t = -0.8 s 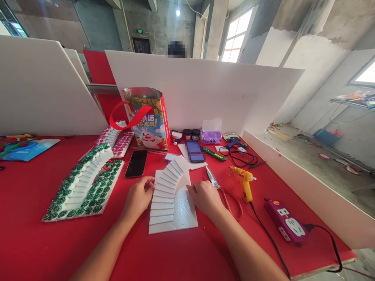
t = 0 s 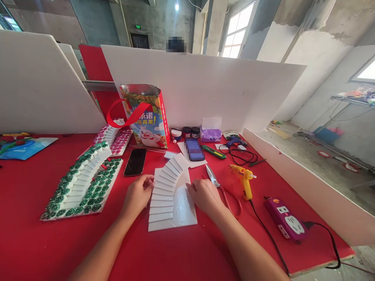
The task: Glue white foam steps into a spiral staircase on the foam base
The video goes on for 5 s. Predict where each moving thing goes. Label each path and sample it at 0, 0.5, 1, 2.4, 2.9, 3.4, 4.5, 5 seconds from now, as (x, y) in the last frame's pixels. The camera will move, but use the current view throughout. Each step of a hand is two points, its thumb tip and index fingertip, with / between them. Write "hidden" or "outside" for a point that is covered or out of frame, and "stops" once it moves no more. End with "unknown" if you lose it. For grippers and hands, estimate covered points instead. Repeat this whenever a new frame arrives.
white foam base with spiral steps: (172, 197) (172, 197) (172, 197) (172, 197) (172, 197) (172, 197) (175, 195) (167, 212)
small stack of white foam pieces: (171, 155) (171, 155) hidden (178, 149) (171, 154) (172, 154) (169, 155) (169, 155)
left hand: (154, 182)/(154, 179) (150, 175)/(151, 171) (168, 159)/(177, 151) (174, 152)/(180, 149) (168, 157)/(169, 157) (166, 156)/(171, 155) (149, 195)/(151, 186) (141, 164)/(125, 154)
right hand: (189, 184)/(193, 192) (193, 181)/(195, 191) (201, 174)/(200, 184) (201, 175)/(201, 186) (200, 175)/(200, 186) (200, 176)/(199, 186) (192, 187)/(193, 193) (181, 228)/(186, 195)

